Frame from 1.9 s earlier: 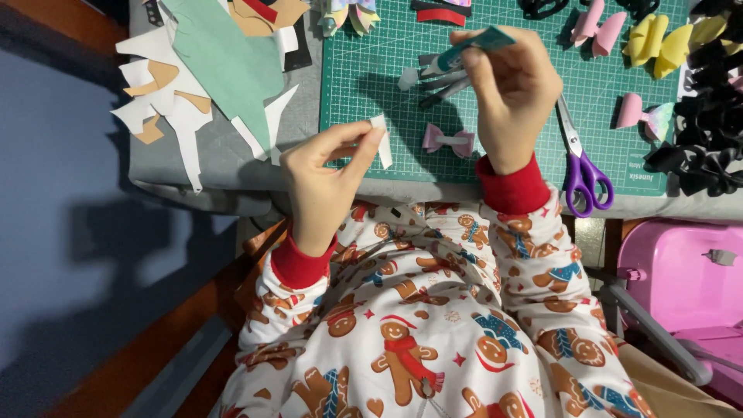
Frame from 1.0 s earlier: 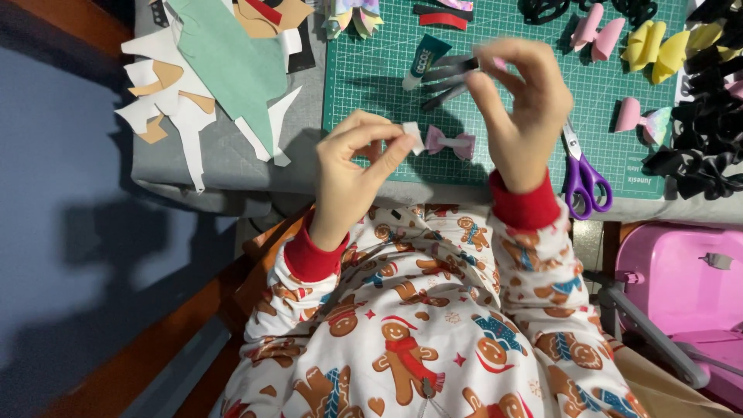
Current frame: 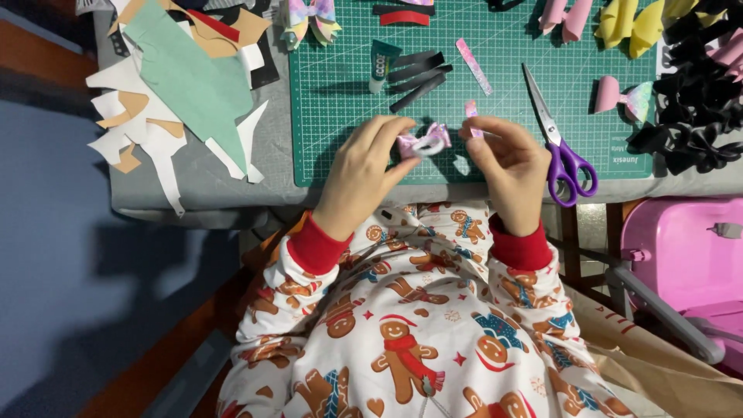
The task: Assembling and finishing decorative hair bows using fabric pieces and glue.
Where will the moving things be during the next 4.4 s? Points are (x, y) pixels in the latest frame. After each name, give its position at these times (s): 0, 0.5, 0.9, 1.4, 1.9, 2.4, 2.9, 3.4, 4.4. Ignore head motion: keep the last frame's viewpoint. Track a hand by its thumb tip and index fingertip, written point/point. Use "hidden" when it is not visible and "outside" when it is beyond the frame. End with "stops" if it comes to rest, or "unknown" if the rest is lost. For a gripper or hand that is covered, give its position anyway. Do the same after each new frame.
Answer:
pink bow with white elastic: (424, 142) (439, 155) (441, 153) (446, 150) (442, 141) (448, 135) stops
pink fabric strip with white back: (474, 121) (476, 121) (473, 122) (477, 126) (502, 131) (481, 146) (487, 149) stops
left hand: (418, 161)/(409, 122) (438, 178)/(432, 120) (438, 166)/(436, 142) (435, 160)/(436, 142) (427, 147)/(437, 132) (432, 151)/(440, 127) (435, 151)/(439, 130) (437, 151)/(439, 133) (446, 150)/(441, 135)
right hand: (473, 138)/(476, 120) (467, 142)/(477, 111) (465, 141)/(472, 112) (466, 145)/(475, 122) (510, 142)/(518, 137) (480, 146)/(491, 136) (466, 141)/(479, 136) (458, 139)/(478, 141) (458, 139)/(478, 139)

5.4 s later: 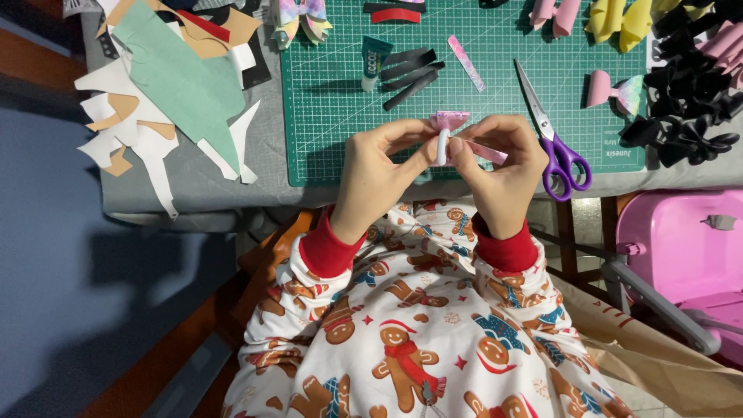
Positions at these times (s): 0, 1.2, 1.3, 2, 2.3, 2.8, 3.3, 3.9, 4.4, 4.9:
pink bow with white elastic: (447, 137) (451, 163) (457, 168) (452, 163) (449, 164) (455, 162) (466, 170) (471, 187) (473, 218) (469, 224)
pink fabric strip with white back: (482, 150) (474, 151) (476, 155) (478, 150) (478, 148) (474, 135) (456, 140) (443, 154) (449, 211) (445, 218)
left hand: (440, 144)/(440, 129) (444, 168)/(451, 146) (451, 172)/(458, 151) (446, 168)/(450, 148) (444, 168)/(447, 146) (449, 170)/(444, 144) (452, 167)/(452, 152) (456, 181)/(454, 168) (451, 226)/(466, 223) (446, 229)/(442, 224)
right hand: (455, 141)/(478, 129) (462, 158)/(467, 144) (459, 161)/(466, 146) (463, 163)/(469, 150) (457, 161)/(471, 149) (463, 159)/(481, 143) (465, 168)/(470, 154) (471, 175)/(473, 165) (465, 207)/(479, 203) (467, 211)/(474, 212)

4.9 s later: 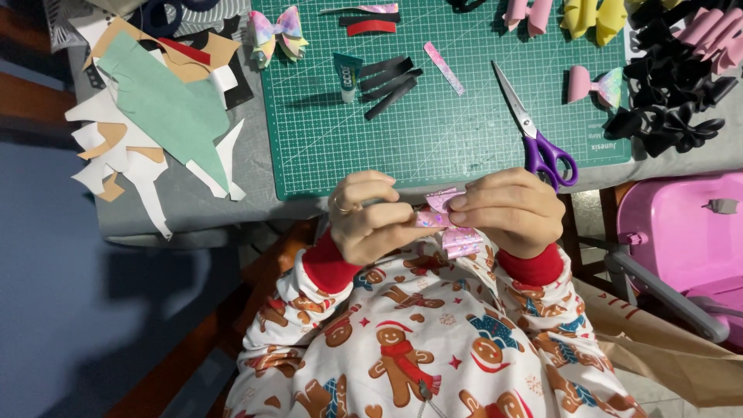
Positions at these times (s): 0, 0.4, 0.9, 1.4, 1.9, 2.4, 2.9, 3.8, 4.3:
pink bow with white elastic: (454, 223) (451, 224) (455, 233) (458, 172) (447, 155) (450, 153) (449, 154) (454, 139) (454, 139)
pink fabric strip with white back: (431, 218) (443, 219) (436, 192) (430, 170) (424, 151) (425, 153) (438, 155) hidden hidden
left hand: (433, 229)/(428, 224) (443, 222)/(440, 225) (427, 248)/(449, 242) (444, 173)/(441, 157) (435, 156)/(430, 139) (435, 158)/(430, 145) (436, 161)/(431, 153) (444, 175)/(447, 141) (447, 182)/(448, 145)
right hand: (452, 210)/(458, 211) (454, 217)/(457, 214) (468, 234)/(468, 227) (462, 172)/(468, 158) (449, 158)/(460, 120) (447, 154)/(466, 125) (452, 156)/(469, 125) stops

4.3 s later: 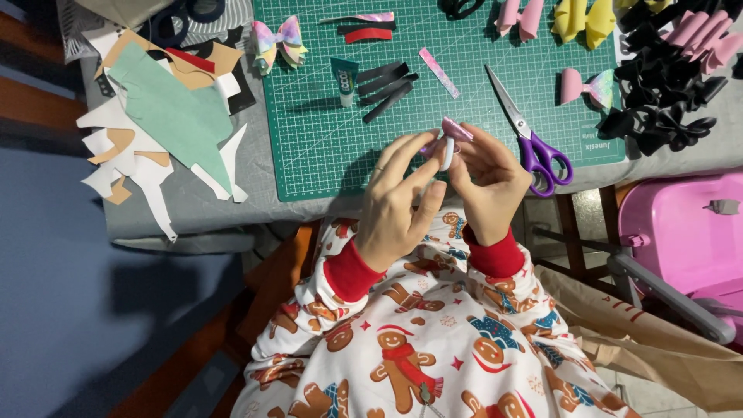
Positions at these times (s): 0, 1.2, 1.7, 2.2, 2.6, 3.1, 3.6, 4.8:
pink bow with white elastic: (449, 142) (450, 141) (439, 151) (436, 154) (437, 158) (435, 173) (437, 177) (431, 176)
pink fabric strip with white back: hidden hidden hidden (457, 149) (457, 156) (456, 170) (459, 182) (452, 178)
left hand: (442, 184)/(443, 148) (459, 190)/(441, 150) (428, 150)/(429, 133) (433, 160)/(436, 151) (433, 167)/(435, 164) (436, 181)/(446, 165) (439, 183)/(444, 164) (433, 183)/(439, 162)
right hand: (447, 160)/(466, 123) (451, 148)/(465, 122) (450, 153)/(465, 126) (449, 155)/(477, 141) (451, 158)/(487, 154) (452, 171)/(482, 157) (458, 178)/(459, 165) (462, 183)/(449, 171)

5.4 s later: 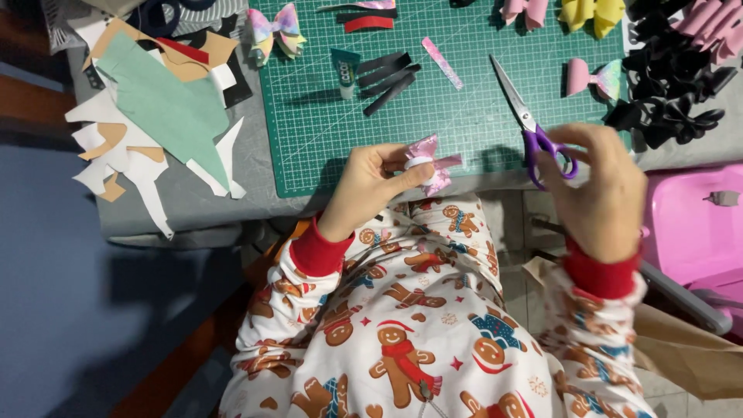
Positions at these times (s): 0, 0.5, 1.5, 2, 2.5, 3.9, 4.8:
pink bow with white elastic: (426, 166) (426, 164) (435, 161) (435, 160) (437, 161) (427, 173) (429, 187)
purple-handled scissors: (531, 127) (537, 138) (451, 211) (447, 206) (447, 207) (539, 132) (535, 132)
left hand: (429, 172)/(433, 169) (427, 170)/(433, 172) (433, 171)/(443, 161) (436, 170)/(438, 167) (438, 169)/(442, 164) (431, 183)/(436, 170) (430, 199)/(435, 177)
right hand: (541, 149)/(557, 138) (540, 179)/(557, 146) (423, 254)/(444, 232) (417, 246)/(441, 230) (417, 245)/(440, 230) (536, 174)/(554, 126) (449, 192)/(454, 183)

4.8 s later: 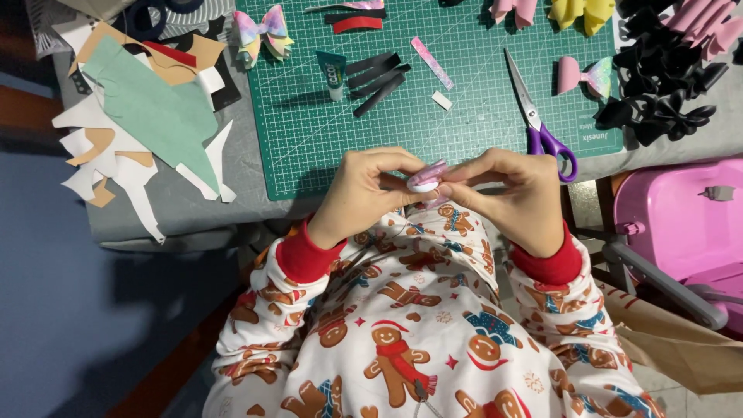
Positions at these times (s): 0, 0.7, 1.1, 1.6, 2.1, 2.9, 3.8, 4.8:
teal glue tube: (332, 71) (332, 71) (332, 71) (332, 71) (332, 71) (403, 47) (466, 176) (458, 181)
pink bow with white elastic: (428, 182) (423, 178) (420, 179) (407, 186) (370, 198) (363, 204) (393, 236) (405, 244)
left hand: (430, 194)/(435, 172) (426, 191)/(430, 166) (422, 189)/(425, 167) (413, 197)/(411, 175) (372, 206)/(366, 187) (369, 206)/(356, 193) (399, 233)/(388, 221) (405, 238)/(402, 227)
right hand: (449, 187)/(454, 178) (445, 187)/(443, 176) (439, 188)/(442, 178) (423, 194)/(430, 181) (392, 145)/(393, 128) (388, 64)/(384, 44) (497, 161)/(484, 160) (476, 168)/(471, 166)

